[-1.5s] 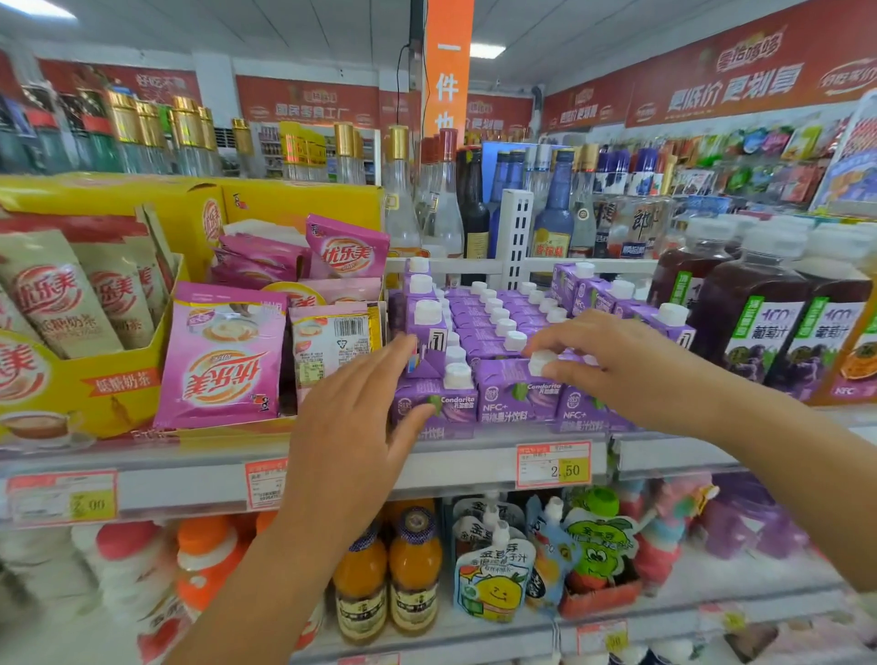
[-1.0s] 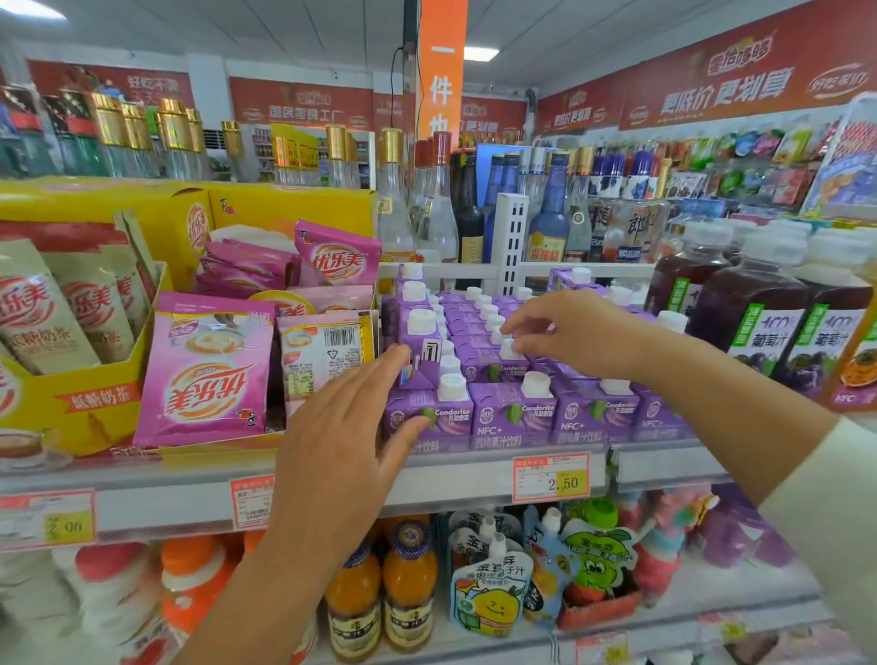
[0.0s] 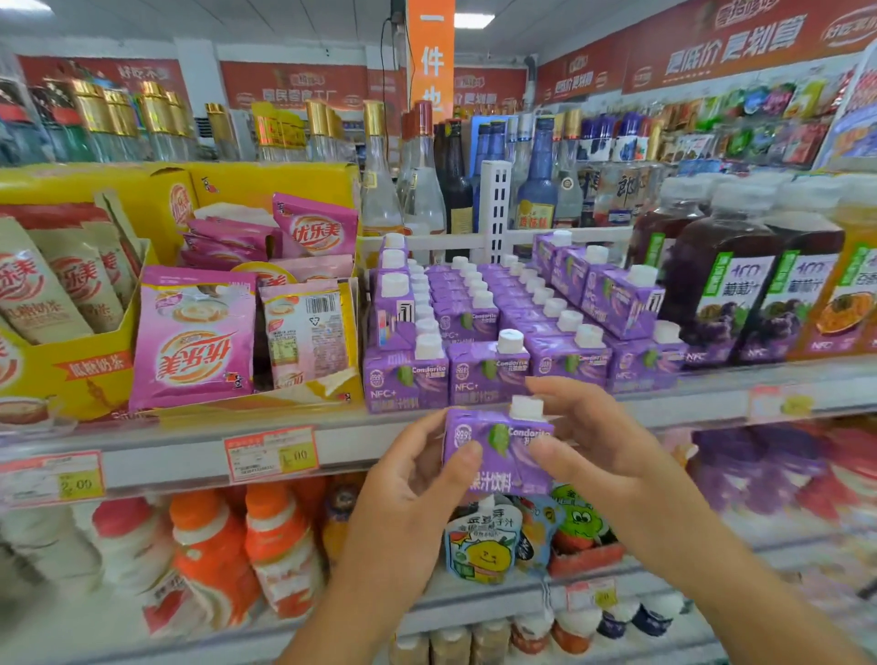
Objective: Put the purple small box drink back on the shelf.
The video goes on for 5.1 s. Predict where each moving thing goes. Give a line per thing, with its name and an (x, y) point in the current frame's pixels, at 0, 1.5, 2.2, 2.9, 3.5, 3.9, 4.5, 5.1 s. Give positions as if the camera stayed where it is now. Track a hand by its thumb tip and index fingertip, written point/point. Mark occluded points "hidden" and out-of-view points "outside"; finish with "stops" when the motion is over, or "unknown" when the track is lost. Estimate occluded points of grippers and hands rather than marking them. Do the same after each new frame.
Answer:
small purple juice carton: (497, 450) (533, 501) (514, 517) (519, 508) (488, 283) (472, 330) stops
small purple juice carton: (467, 322) (467, 322) (467, 322) (467, 322) (467, 322) (467, 322) (465, 313) (481, 438)
left hand: (491, 453)/(482, 413) (496, 526)/(495, 476) (492, 509)/(480, 440) (497, 532)/(491, 468) (377, 349)/(367, 304) (383, 366)/(383, 352) (386, 369)/(384, 353) (479, 431)/(468, 397)
right hand: (535, 450)/(521, 393) (555, 513)/(566, 470) (537, 550)/(505, 481) (534, 529)/(530, 477) (517, 269)/(504, 254) (491, 324)/(477, 320) (469, 306)/(473, 298) (511, 399)/(486, 389)

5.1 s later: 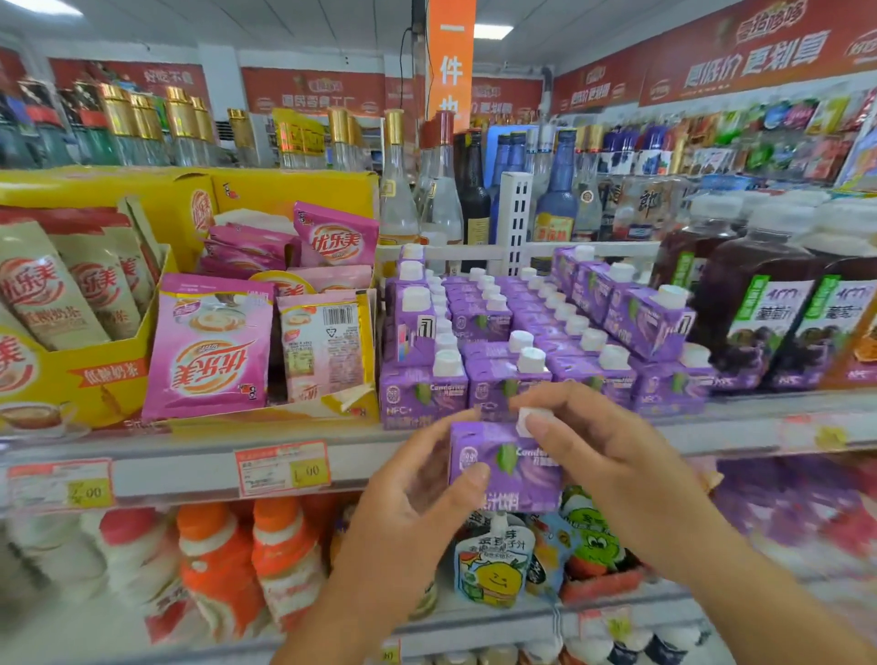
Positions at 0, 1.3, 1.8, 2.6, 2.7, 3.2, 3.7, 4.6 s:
small purple juice carton: (504, 466) (515, 546) (528, 548) (524, 562) (528, 562) (512, 497) (496, 294) (489, 336)
left hand: (502, 458)/(489, 420) (498, 542)/(506, 493) (499, 569)/(504, 515) (508, 597)/(498, 517) (501, 596)/(494, 518) (506, 515)/(491, 444) (398, 396)/(386, 364) (394, 395)/(387, 372)
right hand: (537, 426)/(510, 413) (548, 569)/(521, 515) (564, 553)/(552, 506) (548, 601)/(552, 539) (555, 596)/(557, 539) (560, 507)/(523, 471) (518, 270)/(503, 263) (489, 307)/(490, 296)

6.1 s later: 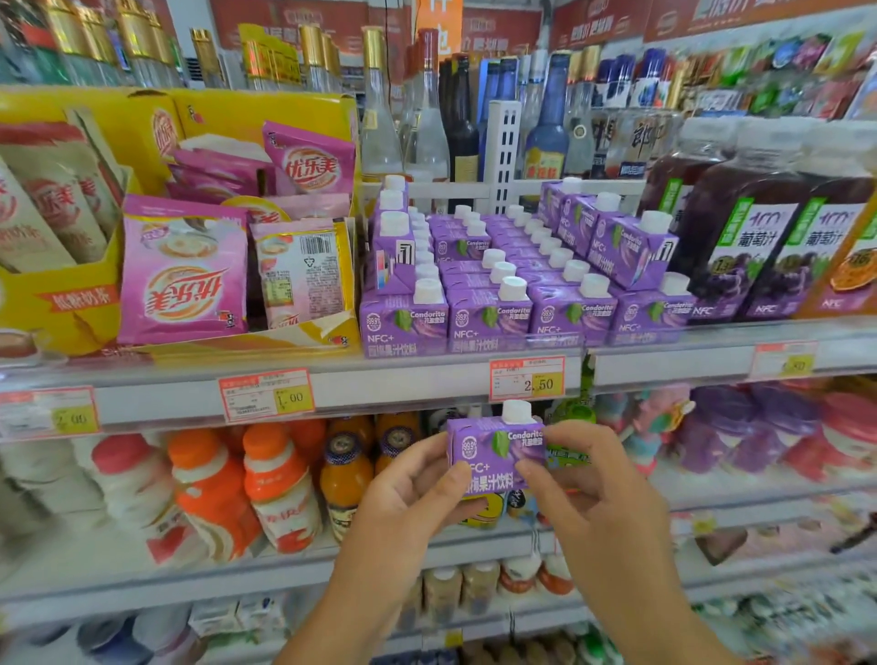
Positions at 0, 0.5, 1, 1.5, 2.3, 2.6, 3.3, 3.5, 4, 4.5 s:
small purple juice carton: (496, 454) (504, 470) (525, 479) (522, 474) (523, 488) (523, 487) (487, 199) (482, 219) (464, 234) (465, 255)
left hand: (471, 473)/(476, 434) (502, 467)/(492, 432) (489, 510)/(489, 449) (502, 515)/(493, 463) (507, 523)/(500, 462) (507, 509)/(499, 451) (373, 313)/(359, 278) (375, 322)/(365, 293) stops
right hand: (517, 470)/(533, 436) (496, 514)/(502, 455) (551, 510)/(550, 449) (503, 534)/(551, 448) (535, 529)/(531, 468) (534, 518)/(527, 465) (521, 174)/(499, 159) (504, 191)/(487, 186) (482, 216)/(466, 208) (483, 212)/(470, 209)

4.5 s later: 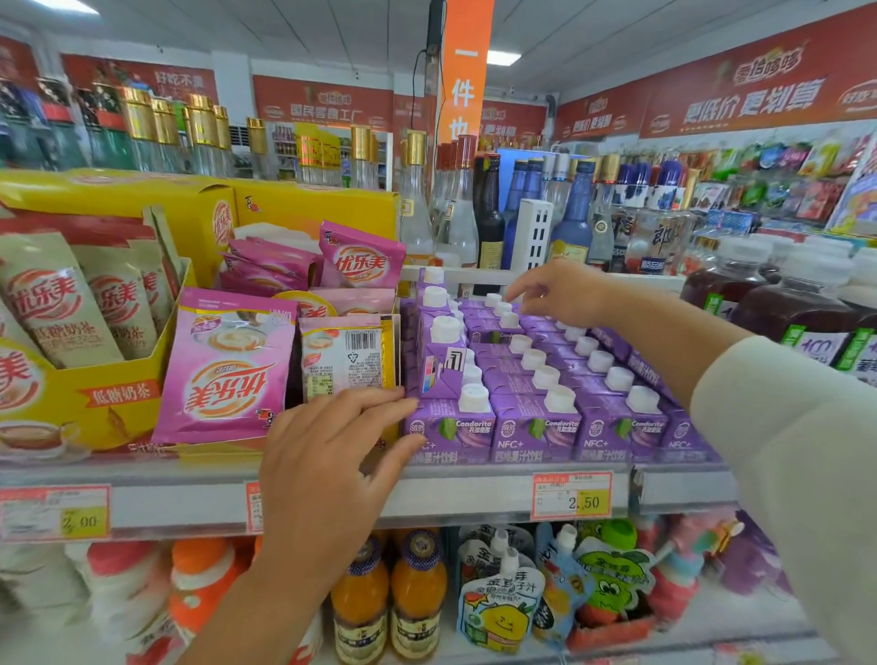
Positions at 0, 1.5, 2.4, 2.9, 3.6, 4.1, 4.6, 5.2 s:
small purple juice carton: (492, 329) (544, 594) (559, 625) (566, 615) (560, 630) (574, 638) (567, 515) (501, 316)
left hand: (420, 431)/(410, 400) (518, 622)/(524, 567) (566, 644)/(552, 587) (534, 638)/(531, 582) (563, 643)/(538, 556) outside/(559, 594) (570, 552)/(545, 457) (422, 433)/(412, 397)
right hand: (519, 307)/(504, 302) (597, 645)/(582, 554) outside/(557, 610) (608, 651)/(597, 576) outside/(560, 596) outside/(603, 618) (615, 529)/(594, 493) (515, 302)/(503, 289)

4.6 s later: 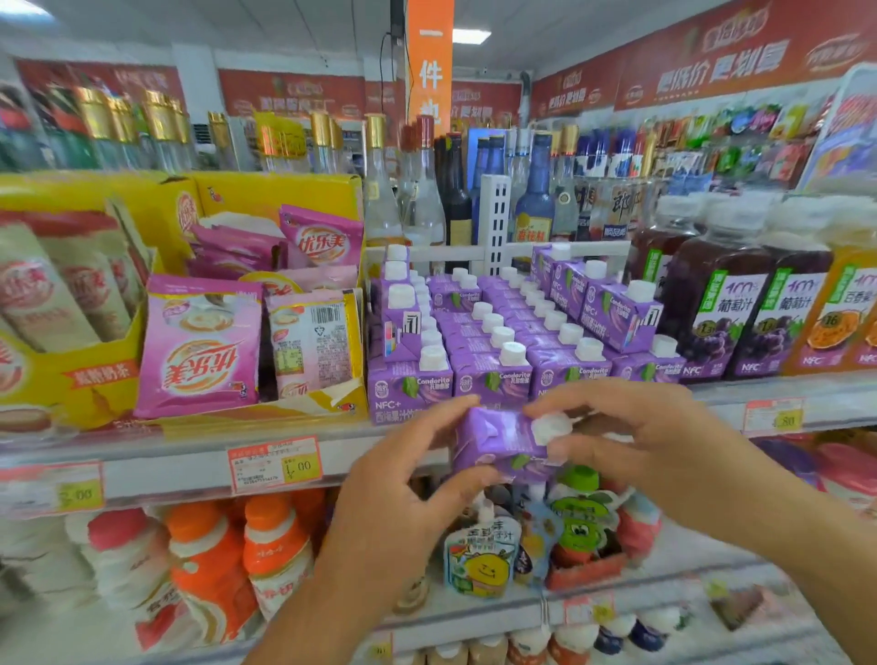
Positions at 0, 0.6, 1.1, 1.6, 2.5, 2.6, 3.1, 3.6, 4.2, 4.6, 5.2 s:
small purple juice carton: (507, 443) (460, 284) (455, 305) stops
small purple juice carton: (455, 298) (455, 298) (455, 298) (454, 291) (512, 464) (514, 484) (522, 533) (518, 545) (529, 558) (538, 557) (520, 560)
left hand: (508, 471)/(485, 394) (385, 391)/(375, 360) (385, 390)/(377, 361) (385, 391)/(378, 362) (493, 481)/(487, 430) (495, 502)/(488, 451) (492, 559)/(491, 506) (480, 553)/(495, 533) (499, 581)/(499, 529) (519, 597)/(506, 555) (516, 585)/(505, 522)
right hand: (549, 451)/(528, 421) (473, 270)/(462, 259) (471, 293)/(460, 291) (472, 281)/(454, 280) (534, 441)/(518, 412) (541, 496)/(528, 434) (544, 550)/(551, 496) (518, 593)/(541, 495) (566, 579)/(556, 523) (503, 623)/(545, 503) (542, 594)/(535, 538)

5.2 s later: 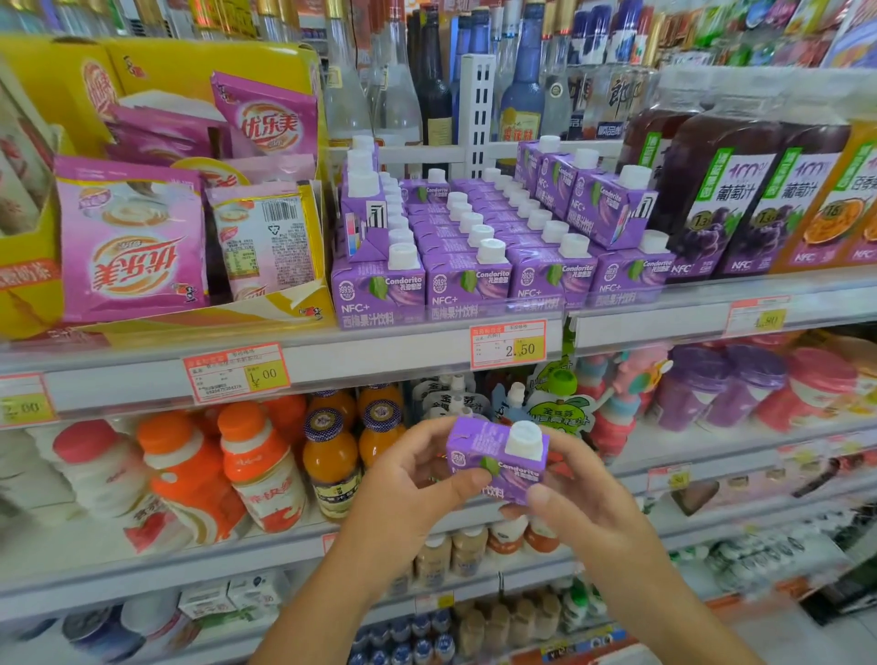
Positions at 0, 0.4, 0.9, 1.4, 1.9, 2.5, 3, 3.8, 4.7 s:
small purple juice carton: (496, 457) (502, 453) (481, 248) (432, 163) (428, 198) stops
small purple juice carton: (426, 191) (426, 191) (426, 191) (426, 191) (426, 191) (422, 184) (463, 133) (536, 440) (694, 573)
left hand: (491, 479)/(482, 424) (483, 474)/(481, 424) (412, 311)/(408, 250) (349, 276)/(345, 261) (348, 272)/(351, 267) (349, 273)/(351, 267) (371, 263)/(353, 210) (502, 445)/(512, 414) (660, 567)/(666, 518)
right hand: (516, 484)/(510, 435) (529, 485)/(517, 431) (533, 239)/(507, 215) (454, 141)/(446, 133) (450, 169)/(438, 168) (432, 181)/(433, 168) (499, 110)/(500, 109) (551, 463)/(543, 412) (710, 603)/(720, 561)

